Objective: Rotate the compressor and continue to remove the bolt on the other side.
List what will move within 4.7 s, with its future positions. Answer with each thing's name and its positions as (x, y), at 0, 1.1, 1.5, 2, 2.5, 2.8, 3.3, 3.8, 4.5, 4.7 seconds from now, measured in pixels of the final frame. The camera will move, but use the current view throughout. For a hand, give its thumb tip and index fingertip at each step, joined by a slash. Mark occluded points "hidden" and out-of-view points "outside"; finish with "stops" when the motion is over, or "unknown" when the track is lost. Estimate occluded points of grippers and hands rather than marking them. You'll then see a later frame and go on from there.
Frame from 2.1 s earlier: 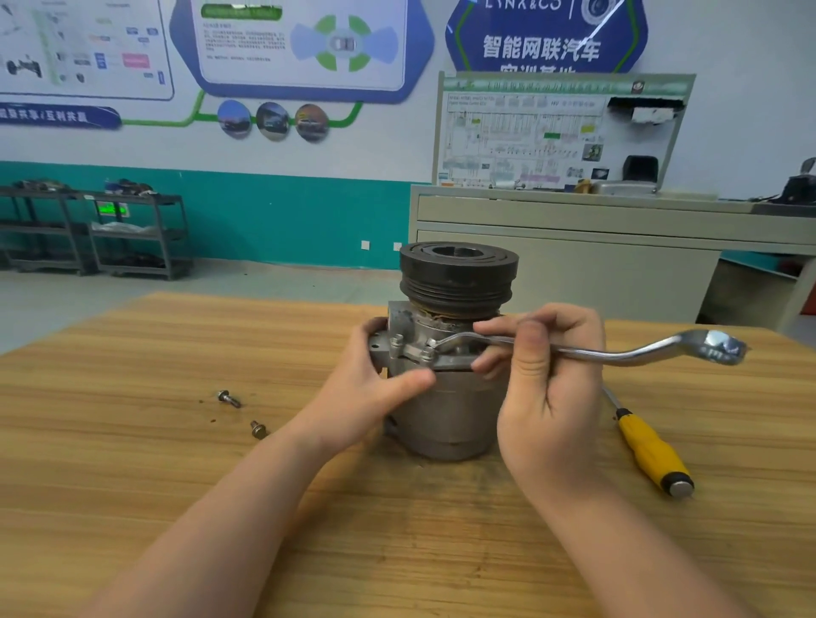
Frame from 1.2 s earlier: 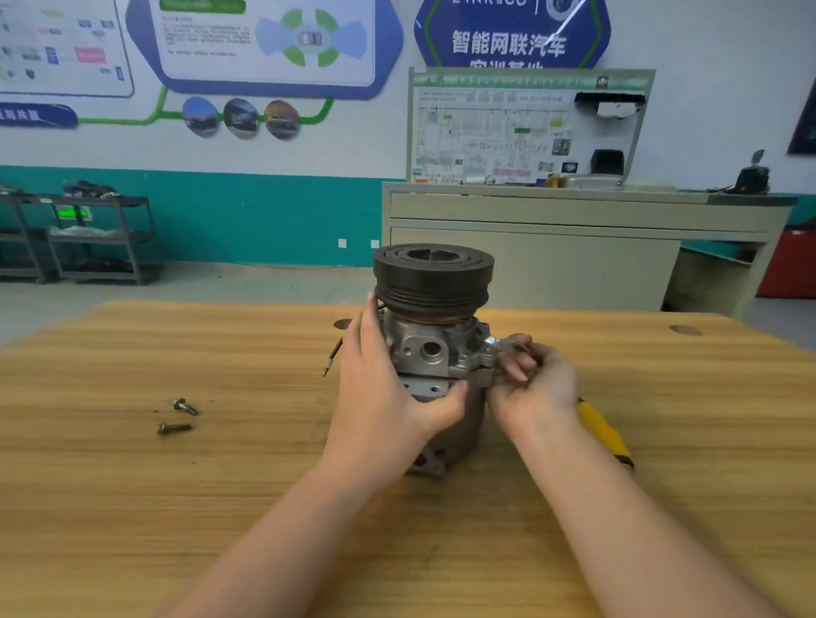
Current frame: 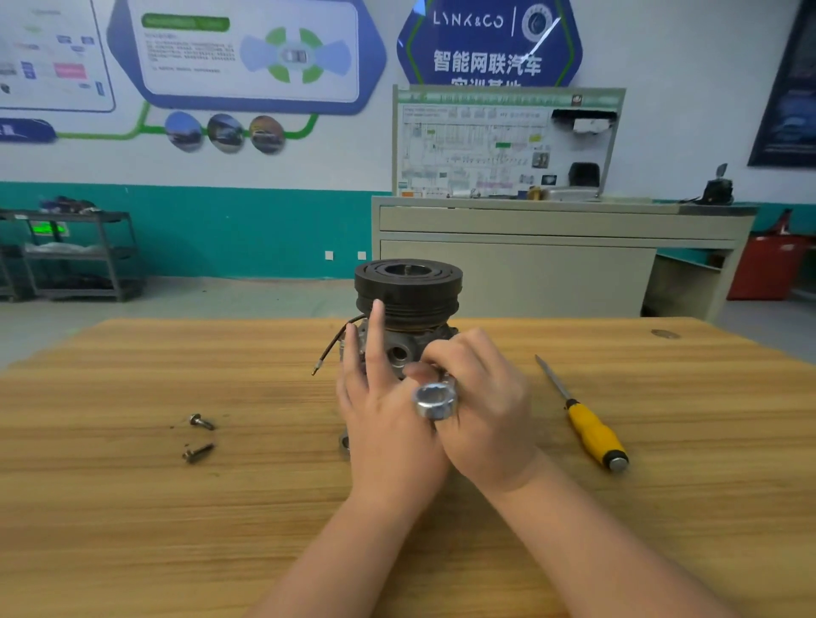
silver offset ring wrench: (440, 384) (521, 319) (573, 310) (590, 344) (563, 313) (511, 349) (535, 329) (568, 296) (572, 361) (573, 330)
short steel bolt: hidden (459, 341) (458, 358) (455, 358) (459, 355) (458, 356) (456, 357) (455, 352) (455, 355) (455, 358)
left hand: (446, 376)/(435, 331) (439, 380)/(447, 328) (433, 372)/(345, 309) (440, 381)/(345, 313) (440, 381)/(348, 312) (442, 382)/(349, 314) (438, 379)/(348, 314) (437, 378)/(340, 318) (446, 375)/(348, 315) (442, 377)/(340, 312)
right hand: (418, 353)/(427, 353) (505, 308)/(503, 311) (522, 300)/(524, 302) (539, 316)/(524, 323) (545, 300)/(537, 305) (454, 337)/(451, 344) (515, 317)/(512, 316) (534, 286)/(528, 292) (507, 324)/(487, 326) (537, 317)/(534, 309)

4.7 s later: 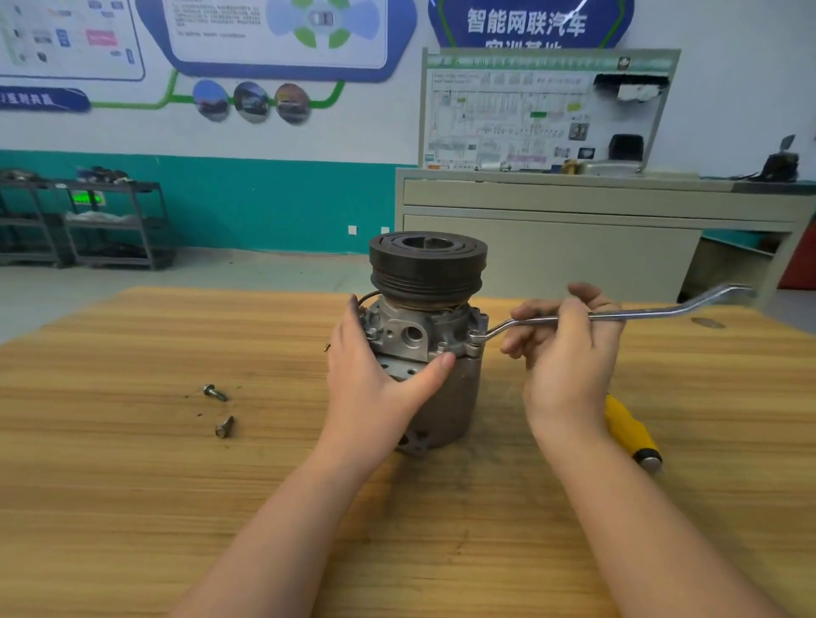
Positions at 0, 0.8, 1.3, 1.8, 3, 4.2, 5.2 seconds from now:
silver offset ring wrench: (611, 315) (602, 298) (438, 361) (596, 305) (580, 306) (448, 351) (573, 294)
left hand: (459, 361)/(353, 286) (457, 360)/(365, 277) (456, 360)/(373, 284) (454, 355)/(365, 286) (452, 367)/(367, 278) (452, 371)/(379, 277) (453, 370)/(379, 280)
right hand: (570, 299)/(567, 289) (516, 285)/(510, 297) (438, 337)/(443, 332) (552, 290)/(547, 292) (561, 290)/(552, 290) (448, 322)/(444, 332) (506, 288)/(500, 303)

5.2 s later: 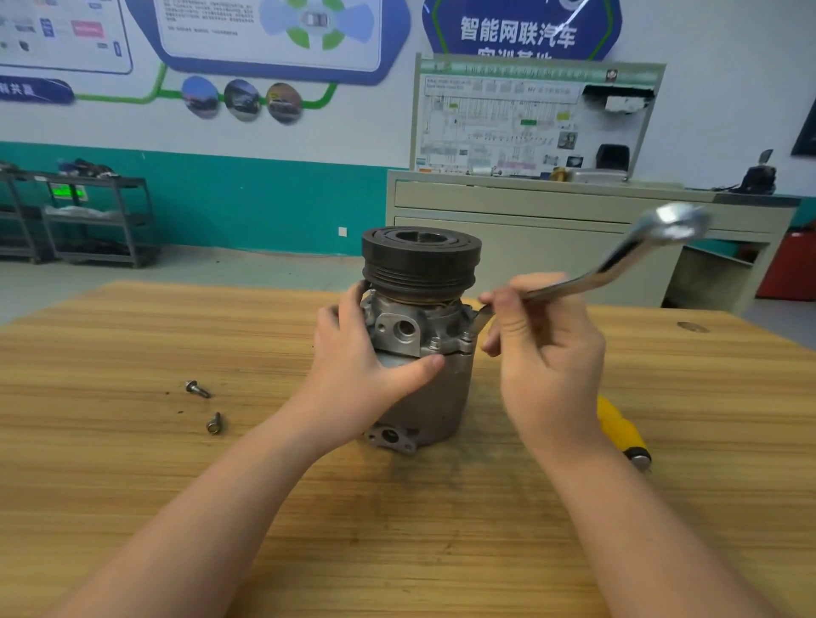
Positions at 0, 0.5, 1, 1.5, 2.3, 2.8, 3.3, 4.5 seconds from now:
silver offset ring wrench: (569, 287) (588, 318) (617, 280) (585, 305) (553, 311) (569, 302) (647, 324) (548, 307)
right hand: (501, 280)/(495, 295) (564, 300)/(555, 296) (560, 272)/(548, 281) (516, 288)/(492, 297) (558, 301)/(550, 298) (500, 285)/(486, 300) (593, 291)/(598, 283) (546, 288)/(530, 290)

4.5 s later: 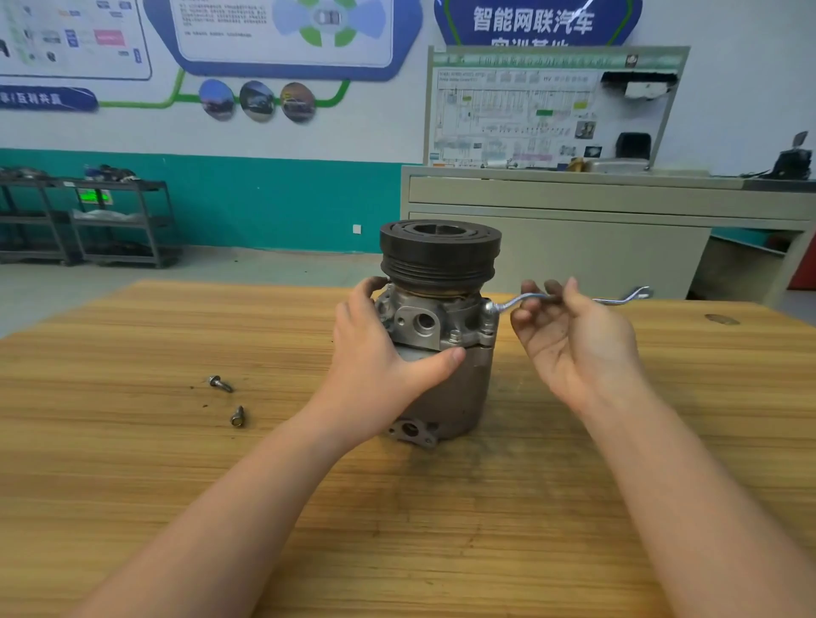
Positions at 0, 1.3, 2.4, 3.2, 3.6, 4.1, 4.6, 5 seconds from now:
silver offset ring wrench: (570, 298) (586, 298) (583, 303) (535, 329) (560, 343) (640, 314) (574, 322) (538, 352)
short steel bolt: (488, 322) (486, 326) (489, 326) hidden hidden (488, 329) (482, 328) (468, 330)
left hand: (462, 356)/(382, 270) (462, 355)/(381, 271) (462, 356)/(382, 272) (463, 359)/(387, 272) (461, 356)/(386, 272) (461, 358)/(384, 272) (463, 359)/(383, 261) (440, 357)/(375, 266)
right hand: (567, 279)/(551, 281) (582, 279)/(569, 280) (559, 287)/(555, 286) (493, 298)/(485, 310) (506, 291)/(512, 283) (583, 287)/(583, 290) (495, 297)/(518, 309) (465, 327)/(463, 321)

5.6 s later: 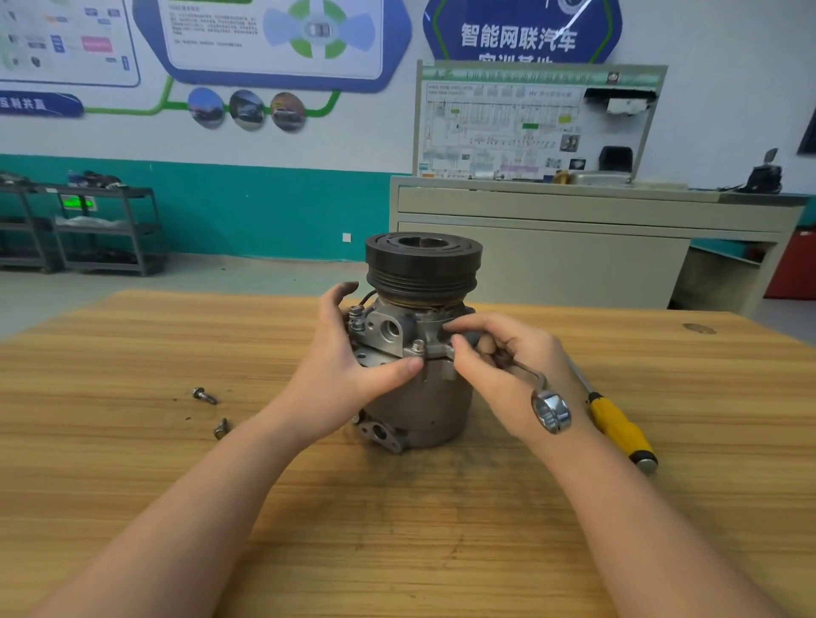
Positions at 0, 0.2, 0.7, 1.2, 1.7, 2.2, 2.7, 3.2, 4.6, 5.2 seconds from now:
silver offset ring wrench: (522, 368) (517, 368) (511, 363) (531, 366) (514, 371) (501, 364) (517, 375) (506, 374) (493, 363) (494, 363)
left hand: (422, 366)/(359, 274) (430, 367)/(360, 279) (431, 369)/(359, 272) (433, 369)/(361, 272) (434, 369)/(360, 271) (438, 365)/(360, 271) (438, 366)/(360, 271) (431, 368)/(360, 271) stops

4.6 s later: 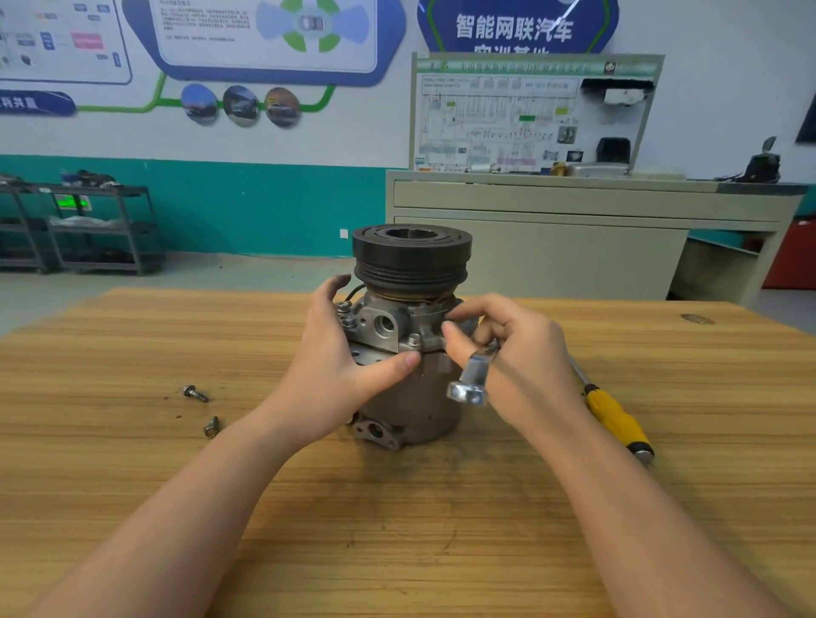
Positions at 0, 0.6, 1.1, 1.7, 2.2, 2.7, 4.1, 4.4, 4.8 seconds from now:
silver offset ring wrench: (485, 356) (485, 355) (508, 358) (494, 357) (515, 359) (506, 361) (580, 342) (568, 362) (547, 388)
short steel bolt: hidden hidden hidden hidden hidden (452, 328) hidden hidden (198, 405)
left hand: (421, 361)/(350, 264) (421, 361)/(351, 266) (423, 359)/(351, 264) (422, 361)/(350, 266) (425, 361)/(351, 265) (423, 361)/(351, 266) (199, 381)/(169, 403) (206, 401)/(180, 412) (347, 290)/(359, 285)
right hand: (442, 327)/(443, 323) (443, 326)/(442, 323) (442, 319)/(450, 318) (440, 324)/(447, 324) (445, 319)/(448, 317) (448, 323)/(447, 322) (503, 285)/(499, 288) (476, 285)/(465, 321) (442, 302)/(450, 348)

